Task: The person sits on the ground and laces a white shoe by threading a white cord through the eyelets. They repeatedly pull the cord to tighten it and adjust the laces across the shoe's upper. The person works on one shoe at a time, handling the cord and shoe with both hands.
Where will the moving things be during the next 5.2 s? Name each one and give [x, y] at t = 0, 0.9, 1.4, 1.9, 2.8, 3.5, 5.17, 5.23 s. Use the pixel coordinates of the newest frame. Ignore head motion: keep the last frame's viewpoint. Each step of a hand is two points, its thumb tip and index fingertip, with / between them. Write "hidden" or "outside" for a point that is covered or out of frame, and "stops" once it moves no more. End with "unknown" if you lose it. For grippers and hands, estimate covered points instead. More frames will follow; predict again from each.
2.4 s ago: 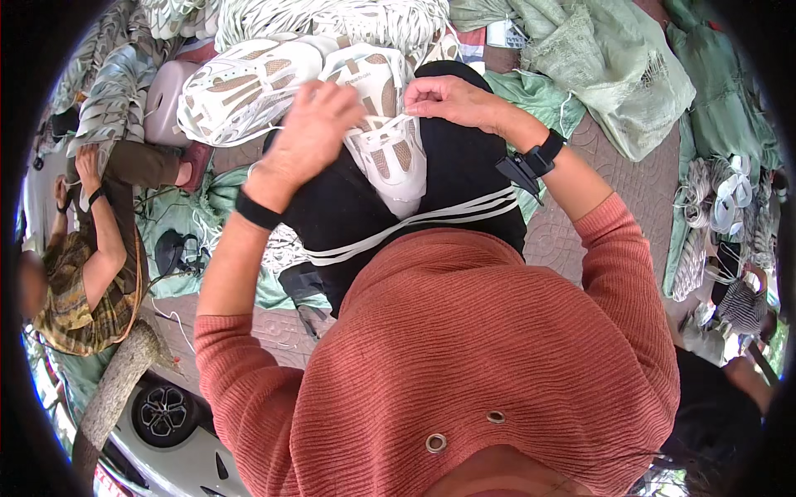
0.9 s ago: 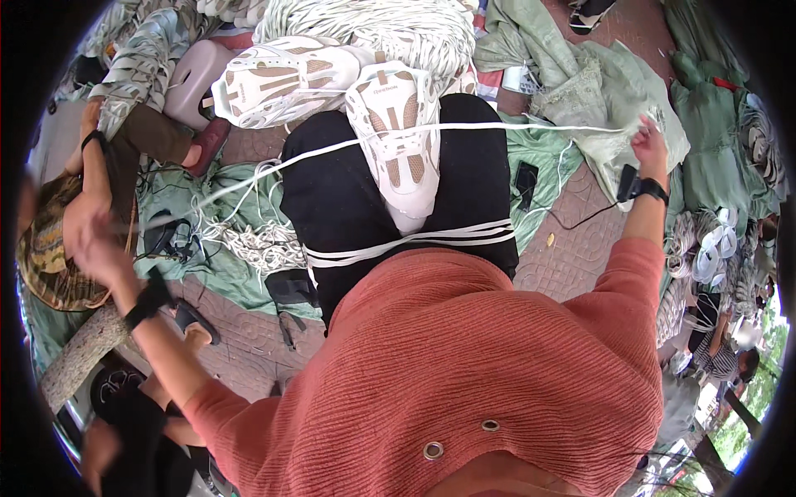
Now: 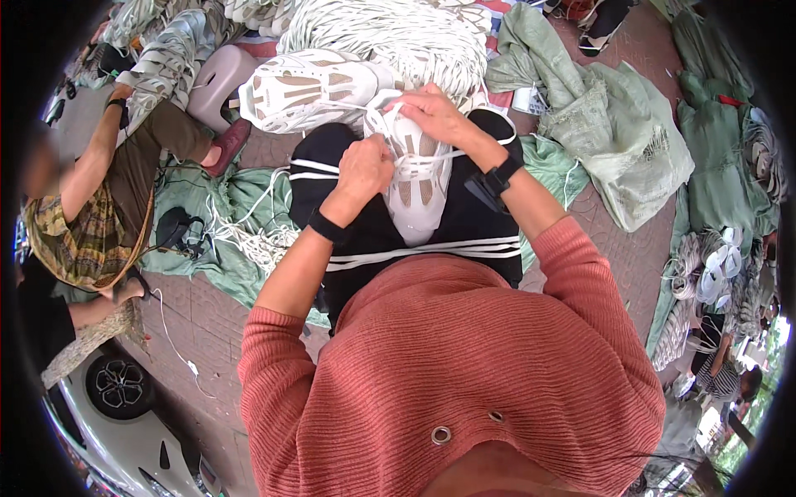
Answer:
white and beige shoe: [412, 164] [412, 161] [407, 160] [406, 166] [406, 159] [395, 157] [407, 157] [406, 158]
white shoelace: [413, 160] [393, 161] [402, 158] [464, 128] [420, 138] [409, 157] [360, 137] [358, 137]
left hand: [385, 158]/[383, 160] [388, 151]/[381, 150] [386, 174]/[382, 164] [385, 160]/[380, 156] [397, 125]/[397, 128] [367, 137]/[360, 136] unknown
right hand: [402, 111]/[388, 109] [397, 150]/[395, 147] [411, 129]/[412, 139] [682, 80]/[679, 68] [444, 144]/[444, 144] [442, 146]/[443, 147] [434, 136]/[433, 118] [432, 143]/[430, 133]

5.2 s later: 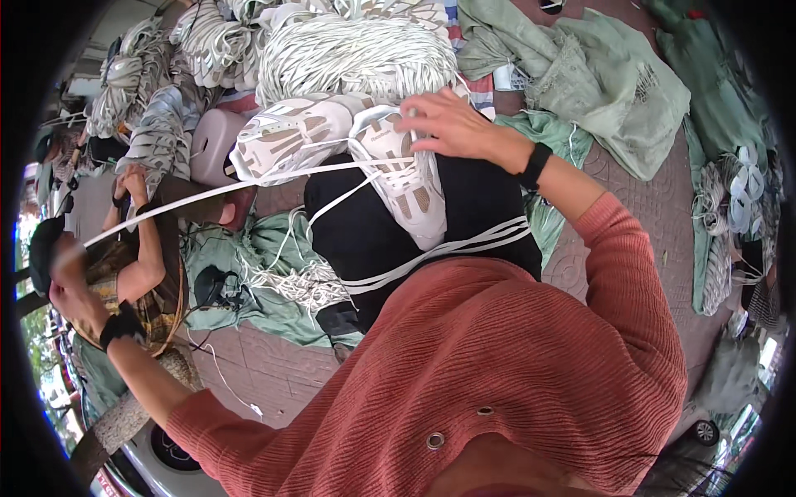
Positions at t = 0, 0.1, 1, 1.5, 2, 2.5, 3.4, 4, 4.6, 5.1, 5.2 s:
white shoelace: [354, 165] [353, 166] [349, 173] [347, 196] [395, 168] [396, 170] [380, 177] [400, 171] [449, 128] [429, 159] [411, 164]
left hand: [59, 270]/[60, 273] [65, 265]/[65, 267] [80, 262]/[77, 261] [161, 284]/[158, 285] [206, 287]/[208, 291] [260, 242]/[260, 230] [370, 178]/[378, 186] [377, 201]/[364, 186] [381, 176]/[378, 166] [397, 151]/[396, 146] [374, 148]/[373, 146]
right hand: [414, 149]/[407, 132] [413, 156]/[408, 147] [440, 174]/[435, 169] [387, 205]/[387, 209] [625, 81]/[621, 76] [634, 100]/[630, 93] [382, 169]/[380, 173] [389, 137]/[387, 142] [667, 32]/[661, 21] [448, 133]/[450, 143] [432, 145]/[435, 153]

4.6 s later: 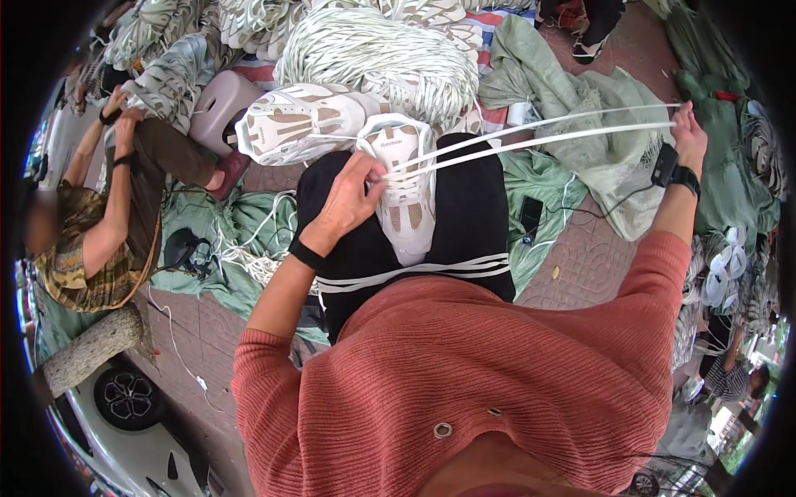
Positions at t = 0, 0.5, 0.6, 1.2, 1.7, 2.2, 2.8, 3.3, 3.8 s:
white shoelace: [458, 152] [432, 177] [413, 178] [397, 183] [412, 177] [389, 164] [353, 157] [356, 164] [356, 158]
left hand: [381, 183]/[381, 172] [403, 162]/[403, 157] [382, 154]/[381, 152] [300, 186]/[297, 204] [401, 174]/[408, 165] [278, 113]/[276, 106] [74, 167]/[76, 169] [175, 104]/[196, 85] [127, 122]/[129, 125]
right hand: [690, 111]/[687, 100] [456, 157]/[456, 167] [438, 165]/[439, 173] [433, 174]/[430, 182] [422, 173]/[424, 181] [426, 161]/[422, 141] [416, 171]/[419, 169] [428, 177]/[424, 170] [420, 178]/[417, 174]

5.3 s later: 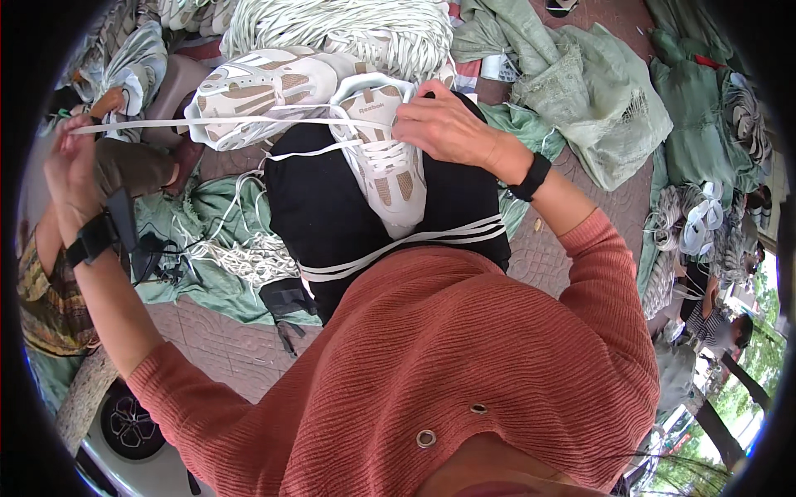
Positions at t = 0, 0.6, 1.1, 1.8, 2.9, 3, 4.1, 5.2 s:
white shoelace: [351, 128] [371, 137] [365, 134] [416, 133] [381, 138] [379, 143] [382, 147] [366, 139]
left hand: [65, 127]/[68, 122] [85, 98]/[91, 82] unknown
right hand: [408, 139]/[404, 135] [422, 132]/[417, 123] [396, 115]/[386, 85] [726, 149]/[719, 125] [533, 99]/[527, 97] [506, 87]/[500, 87] [393, 110]/[389, 104] [408, 129]/[408, 130]

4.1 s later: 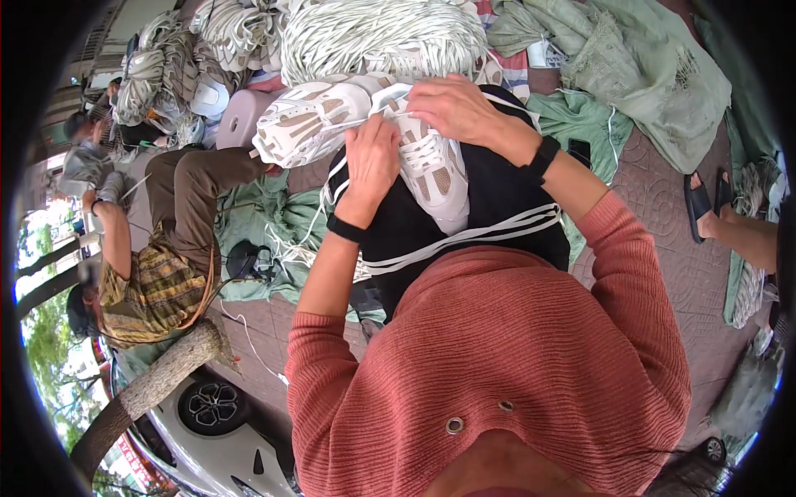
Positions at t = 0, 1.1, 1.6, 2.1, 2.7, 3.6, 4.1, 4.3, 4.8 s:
white shoelace: [420, 149] [403, 144] [521, 121] [425, 151] stops
left hand: [397, 140]/[396, 135] [304, 155]/[304, 150] [391, 135]/[392, 121] [404, 147]/[401, 139] [419, 140]/[409, 133] [410, 141]/[405, 137] [400, 141]/[399, 130] [398, 133]/[391, 116] [402, 131]/[391, 116]
right hand: [421, 114]/[417, 109] [438, 128]/[441, 129] [709, 137]/[698, 120] [437, 128]/[426, 123] [433, 133]/[439, 125] [426, 125]/[427, 114] [426, 125]/[429, 117] [431, 121]/[435, 118] [432, 119]/[435, 113]

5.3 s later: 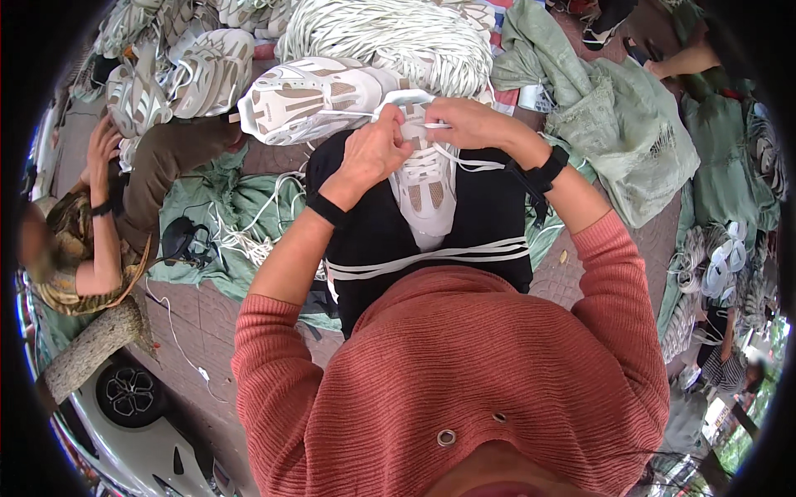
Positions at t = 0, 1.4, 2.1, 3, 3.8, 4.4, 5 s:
white and beige shoe: [419, 165] [412, 167] [413, 166] [414, 160] [418, 164] [421, 164] [431, 185]
white shoelace: [425, 159] [441, 151] [464, 193] [449, 179] [432, 173] [401, 153] [422, 158]
left hand: [405, 145]/[398, 122] [433, 151]/[429, 147] [456, 265]/[462, 257] [479, 252]/[496, 237] [395, 147]/[392, 137] [277, 157]/[274, 148] [180, 288]/[181, 295]
right hand: [430, 139]/[434, 127] [444, 131]/[447, 135] [430, 132]/[428, 123] [423, 141]/[430, 136] [417, 139]/[416, 136] [431, 157]/[422, 149] [673, 391]/[657, 394]

